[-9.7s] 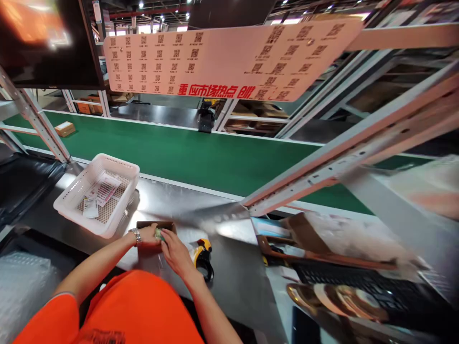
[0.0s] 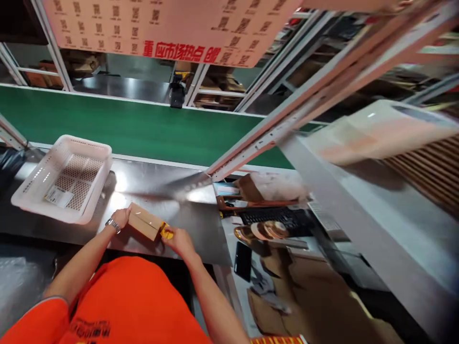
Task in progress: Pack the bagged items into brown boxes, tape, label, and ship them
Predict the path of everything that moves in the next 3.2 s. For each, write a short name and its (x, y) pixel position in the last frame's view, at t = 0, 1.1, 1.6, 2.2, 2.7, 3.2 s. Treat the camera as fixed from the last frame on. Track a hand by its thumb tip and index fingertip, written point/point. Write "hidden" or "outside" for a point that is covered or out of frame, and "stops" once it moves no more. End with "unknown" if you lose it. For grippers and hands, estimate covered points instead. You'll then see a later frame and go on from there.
small brown cardboard box: (145, 223) (155, 217) (157, 216) (149, 211) stops
yellow and black tape dispenser: (166, 232) (186, 222) stops
white shipping label: (59, 197) (59, 197) (77, 195) (98, 193) (161, 238) (174, 263)
left hand: (129, 209)/(129, 215) (113, 210)/(113, 215) unknown
right hand: (165, 237)/(164, 230) (143, 214)/(154, 204) (143, 224)/(156, 211) (122, 220)/(142, 200) (168, 252)/(166, 256) (201, 305)/(188, 294)

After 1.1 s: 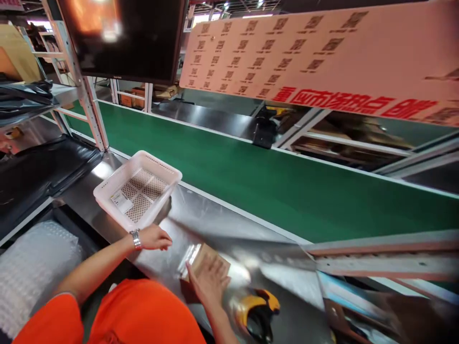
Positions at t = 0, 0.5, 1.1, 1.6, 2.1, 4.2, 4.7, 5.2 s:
white shipping label: (121, 202) (136, 207) (155, 214) (242, 336) outside hidden (237, 313) (207, 265)
right hand: (195, 262)/(211, 255) (191, 273)/(212, 265) (178, 260)/(205, 248) outside outside outside (223, 301)/(220, 305) (211, 279)/(217, 289)

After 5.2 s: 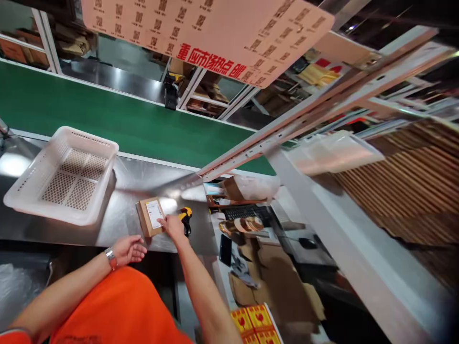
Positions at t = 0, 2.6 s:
white plastic basket: (65, 175) (74, 158)
white shipping label: (155, 213) (184, 109)
left hand: (140, 237)/(142, 242) (80, 207)/(51, 194)
right hand: (159, 219)/(163, 223) (148, 220)/(144, 215)

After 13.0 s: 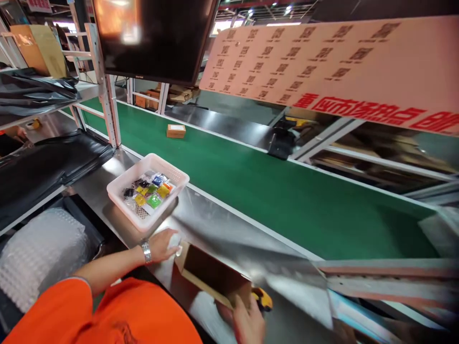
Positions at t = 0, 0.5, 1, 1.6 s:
white plastic basket: (148, 191) (149, 205) (153, 221) (154, 223)
long brown cardboard box: (214, 275) (207, 251) stops
bunch of colorful bagged items: (148, 191) (148, 191) (139, 204) (144, 211)
left hand: (178, 248)/(178, 232) (165, 254)/(168, 254) (152, 257)/(160, 240) (143, 232)/(154, 223)
right hand: (234, 288)/(239, 284) (211, 237)/(223, 223) (163, 232)/(155, 201) (156, 231)/(155, 225)

